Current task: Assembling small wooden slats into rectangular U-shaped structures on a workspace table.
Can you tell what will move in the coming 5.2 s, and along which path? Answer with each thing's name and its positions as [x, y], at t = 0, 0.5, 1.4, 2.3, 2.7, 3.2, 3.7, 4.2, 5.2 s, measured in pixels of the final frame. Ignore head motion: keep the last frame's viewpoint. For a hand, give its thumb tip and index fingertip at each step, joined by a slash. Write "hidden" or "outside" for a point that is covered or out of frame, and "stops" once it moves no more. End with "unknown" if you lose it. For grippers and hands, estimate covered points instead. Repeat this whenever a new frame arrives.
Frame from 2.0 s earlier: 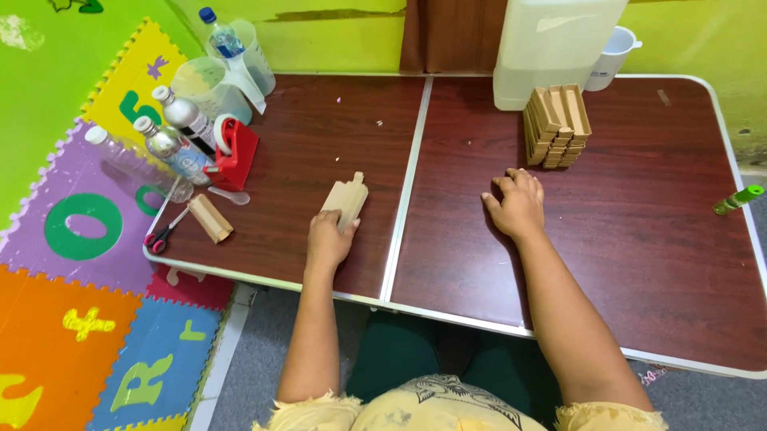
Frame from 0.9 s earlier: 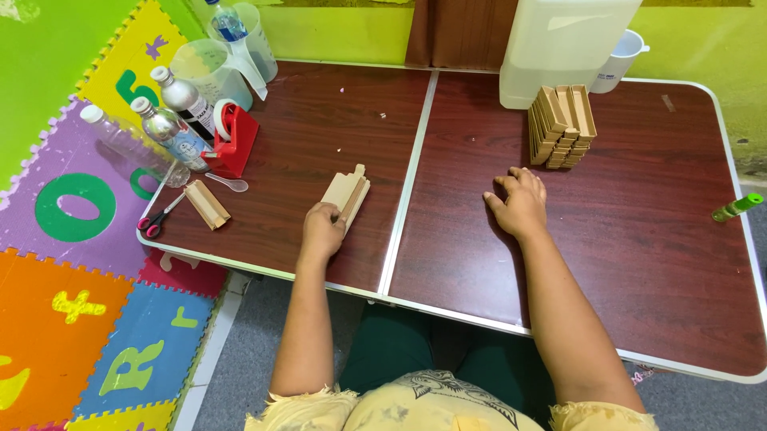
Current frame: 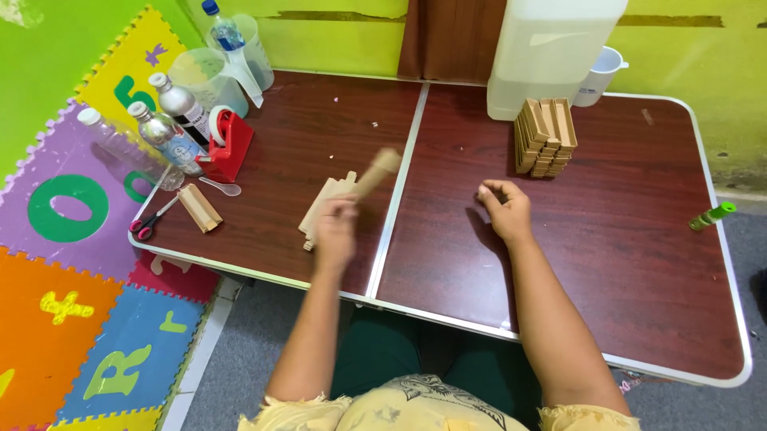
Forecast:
brown cardboard box blank: [370, 180] [456, 212] [464, 205] stops
left hand: [353, 205]/[353, 206] [423, 208]/[420, 197] [444, 178]/[444, 170] [441, 177]/[441, 169] [445, 183]/[443, 168] [439, 177]/[440, 169] [433, 172]/[440, 169] [446, 181]/[437, 170] [441, 177]/[432, 166]
right hand: [478, 190]/[481, 182] [467, 217]/[466, 205] [472, 214]/[471, 199] stops

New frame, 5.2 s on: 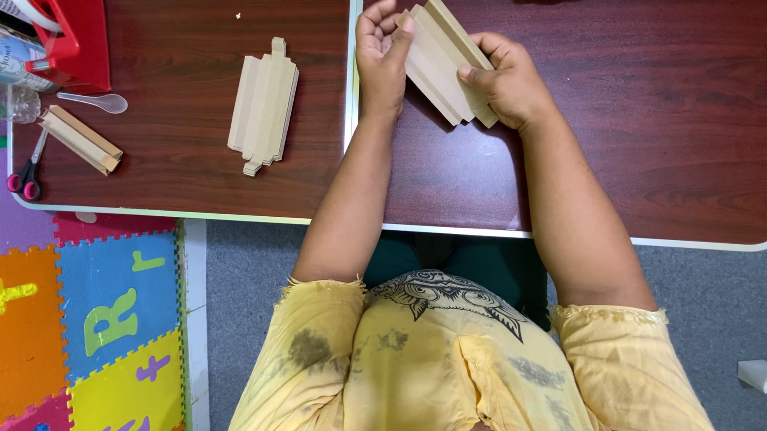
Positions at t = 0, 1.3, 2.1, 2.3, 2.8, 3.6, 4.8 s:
left hand: [409, 21]/[392, 3] [402, 19]/[403, 6] [407, 23]/[405, 27] [406, 29]/[398, 14] [403, 30]/[398, 26] [407, 41]/[392, 5] [390, 35]/[391, 42]

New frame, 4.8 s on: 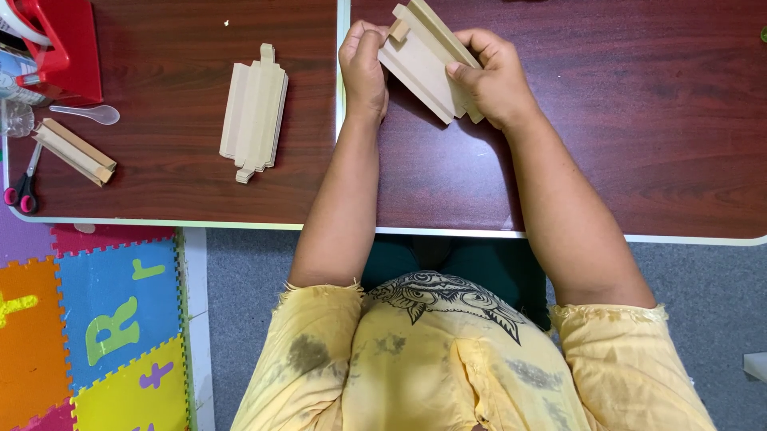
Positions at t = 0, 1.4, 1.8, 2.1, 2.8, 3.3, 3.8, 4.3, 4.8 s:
left hand: [380, 36]/[380, 44] [374, 15]/[379, 23] [373, 18]/[358, 18] [396, 23]/[380, 17] [380, 27]/[369, 9] [382, 34]/[378, 20] [398, 32]/[394, 23] [387, 25]/[387, 26] [384, 29]/[383, 30]
right hand: [448, 65]/[444, 46] [446, 66]/[437, 48] [445, 68]/[437, 50] [447, 67]/[437, 52] [448, 66]/[440, 48] [447, 65]/[439, 50] [445, 68]/[437, 51] [443, 70]/[434, 54] [441, 72]/[433, 57]

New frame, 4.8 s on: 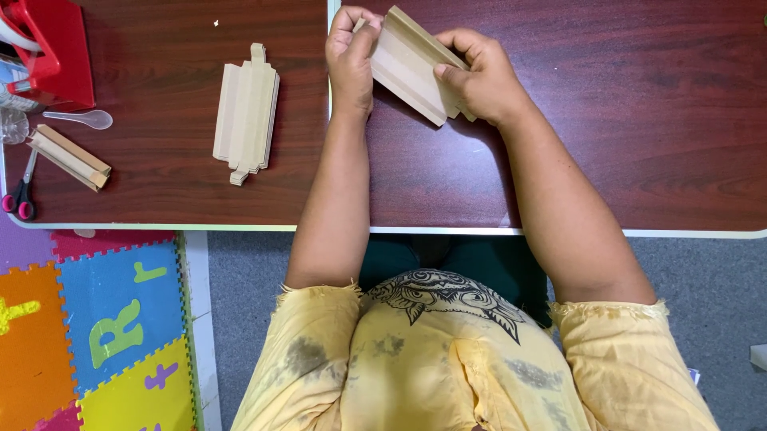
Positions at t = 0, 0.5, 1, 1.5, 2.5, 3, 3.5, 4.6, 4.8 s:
left hand: [375, 24]/[373, 25] [383, 24]/[382, 28] [388, 18]/[382, 18] [391, 22]/[390, 23] [384, 19]/[380, 14] [377, 13]/[375, 14] [370, 14]/[367, 5] [405, 58]/[403, 31] [417, 54]/[415, 36]
right hand: [434, 67]/[425, 52] [433, 67]/[424, 53] [437, 59]/[432, 51] [435, 62]/[429, 51] [433, 64]/[430, 63] [431, 57]/[431, 56] [432, 66]/[439, 71] [433, 65]/[435, 36] [423, 80]/[433, 45]

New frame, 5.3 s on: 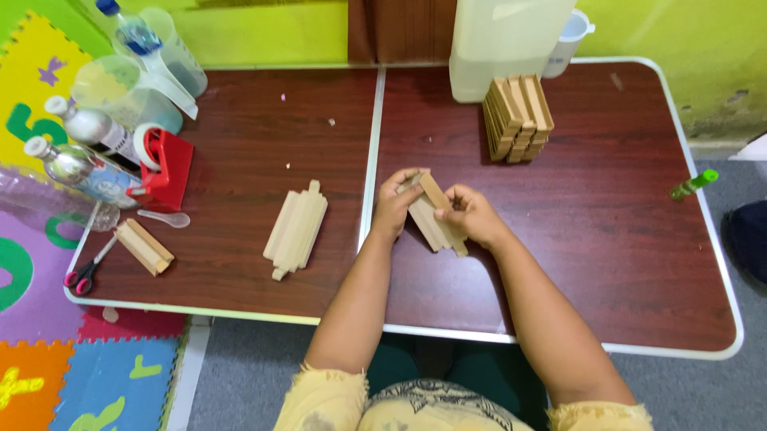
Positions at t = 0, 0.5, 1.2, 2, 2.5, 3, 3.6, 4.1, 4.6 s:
brown cardboard box blank: [433, 213] [430, 206] [441, 230] [418, 187] [424, 182] [425, 191] [428, 182] [433, 183] [413, 174]
left hand: [426, 184]/[423, 168] [412, 168]/[416, 170] [441, 188]/[438, 188] [412, 179]/[406, 164] [408, 177]/[423, 154] [424, 180]/[428, 166] [419, 172]/[422, 172] [432, 176]/[431, 178] [409, 169]/[408, 173]
right hand: [435, 217]/[441, 208] [437, 198]/[439, 207] [437, 201]/[439, 206] [433, 202]/[434, 206] [445, 193]/[444, 198] [431, 210]/[440, 185] [437, 214]/[444, 172] [460, 198]/[449, 171] [450, 214]/[438, 184]

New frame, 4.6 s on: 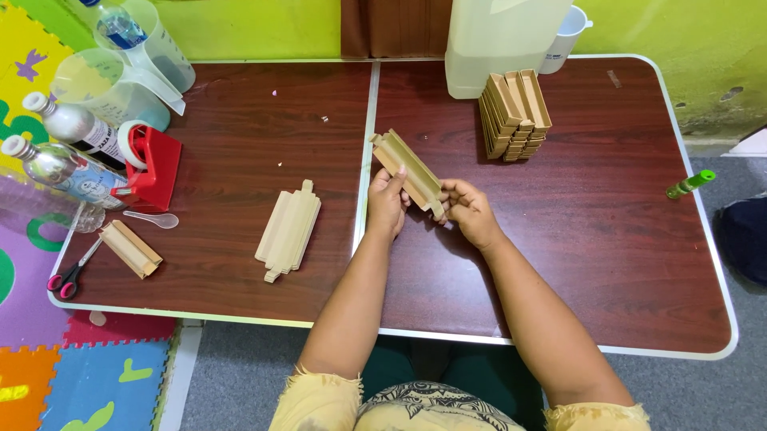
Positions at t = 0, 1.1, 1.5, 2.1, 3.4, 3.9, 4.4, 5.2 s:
left hand: [404, 167]/[403, 171] [407, 193]/[401, 174] [417, 177]/[407, 167] [420, 176]/[410, 167] [425, 167]/[419, 173] [429, 174]/[421, 177] [425, 181]/[418, 174] [418, 177]/[417, 192]
right hand: [446, 213]/[433, 183] [444, 192]/[437, 190] [438, 208]/[432, 188] [436, 196]/[436, 196] [432, 202]/[436, 200] [439, 192]/[443, 196] [441, 189]/[440, 187] [442, 185]/[451, 188]

